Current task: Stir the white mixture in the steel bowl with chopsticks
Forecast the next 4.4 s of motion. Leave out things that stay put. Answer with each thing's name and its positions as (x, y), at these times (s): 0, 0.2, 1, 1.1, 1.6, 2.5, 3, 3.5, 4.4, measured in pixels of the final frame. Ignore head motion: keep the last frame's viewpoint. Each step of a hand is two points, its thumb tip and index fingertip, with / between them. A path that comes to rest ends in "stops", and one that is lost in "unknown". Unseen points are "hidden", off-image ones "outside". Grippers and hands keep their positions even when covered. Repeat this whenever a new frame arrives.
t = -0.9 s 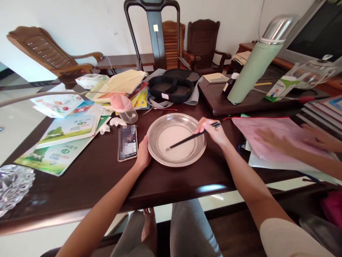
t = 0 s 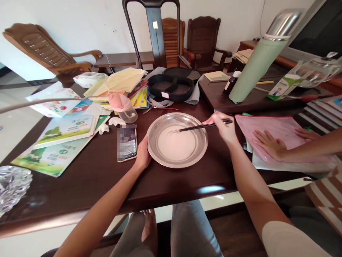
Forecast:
pair of black chopsticks: (204, 126) (210, 133) (216, 129) (206, 135) (199, 131) (206, 126) (216, 127) (211, 131) (202, 131)
left hand: (148, 134)/(154, 141) (149, 135)/(154, 141) (150, 134)/(154, 141) (150, 134)/(155, 140) stops
right hand: (214, 115)/(210, 126) (218, 114)/(214, 129) (224, 110)/(218, 127) (217, 116)/(213, 129) (211, 118)/(209, 128) (215, 115)/(212, 125) (223, 110)/(219, 124) (221, 112)/(216, 127) (212, 117)/(210, 127)

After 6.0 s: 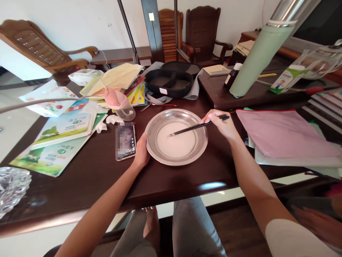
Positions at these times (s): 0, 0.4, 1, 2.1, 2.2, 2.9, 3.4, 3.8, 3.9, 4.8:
pair of black chopsticks: (200, 126) (199, 125) (211, 126) (208, 122) (210, 125) (210, 122) (210, 127) (211, 127) (200, 129) (204, 124)
right hand: (209, 115)/(207, 123) (209, 114)/(207, 123) (219, 107)/(216, 122) (215, 108)/(212, 120) (219, 107)/(214, 121) (217, 108)/(214, 120) (218, 108)/(214, 123) (219, 107)/(215, 123) (210, 115)/(207, 125) (212, 110)/(210, 121)

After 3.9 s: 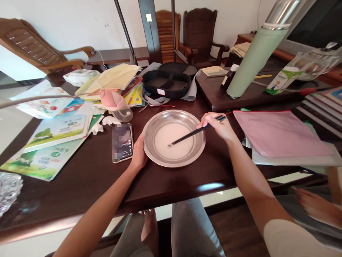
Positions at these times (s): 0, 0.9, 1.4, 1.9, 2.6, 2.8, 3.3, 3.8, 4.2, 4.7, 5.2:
pair of black chopsticks: (197, 131) (201, 125) (209, 128) (196, 132) (200, 132) (204, 125) (204, 130) (194, 130) (195, 129) (206, 125) (202, 131)
right hand: (207, 116)/(205, 126) (210, 111)/(207, 122) (216, 108)/(213, 123) (205, 116)/(204, 127) (207, 114)/(207, 126) (211, 111)/(209, 122) (211, 110)/(210, 125) (204, 117)/(203, 126) (204, 117)/(203, 126) (212, 109)/(210, 122) (210, 112)/(208, 125)

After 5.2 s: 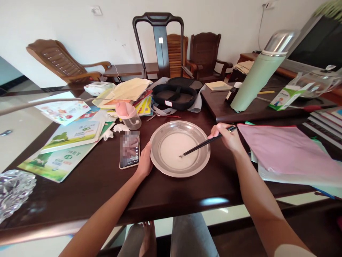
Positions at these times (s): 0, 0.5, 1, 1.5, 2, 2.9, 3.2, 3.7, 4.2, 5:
pair of black chopsticks: (207, 142) (200, 142) (209, 137) (210, 141) (201, 142) (203, 137) (200, 142) (207, 136) (209, 140) (210, 140)
right hand: (215, 125)/(214, 137) (209, 130)/(208, 139) (216, 123)/(214, 134) (217, 123)/(215, 136) (210, 129)/(209, 138) (211, 127)/(210, 135) (209, 130)/(208, 138) (214, 125)/(212, 134) (215, 124)/(214, 136) (216, 123)/(214, 136)

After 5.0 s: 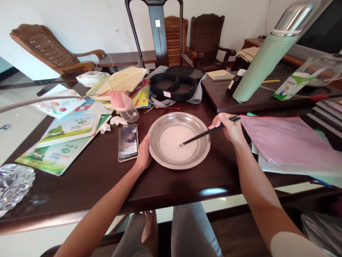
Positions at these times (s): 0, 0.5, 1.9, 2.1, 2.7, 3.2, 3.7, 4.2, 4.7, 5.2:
pair of black chopsticks: (209, 131) (203, 135) (202, 130) (209, 133) (200, 134) (204, 131) (211, 130) (210, 133) (203, 135) (200, 133)
right hand: (217, 114)/(214, 127) (211, 119)/(209, 130) (211, 118)/(209, 128) (215, 115)/(214, 128) (209, 119)/(208, 129) (212, 116)/(211, 127) (217, 114)/(215, 127) (216, 114)/(215, 128) (212, 118)/(210, 129) (210, 119)/(209, 128)

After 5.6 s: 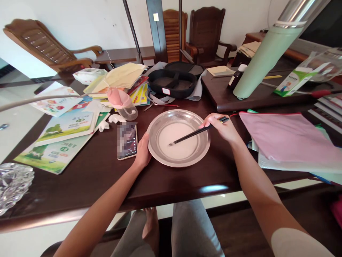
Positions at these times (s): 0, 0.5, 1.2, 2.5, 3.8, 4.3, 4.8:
pair of black chopsticks: (199, 131) (206, 127) (201, 129) (212, 126) (211, 128) (202, 131) (202, 129)
right hand: (209, 116)/(208, 126) (214, 113)/(212, 124) (210, 116)/(208, 125) (218, 110)/(215, 123) (219, 110)/(216, 124) (212, 115)/(210, 126) (211, 116)/(210, 125)

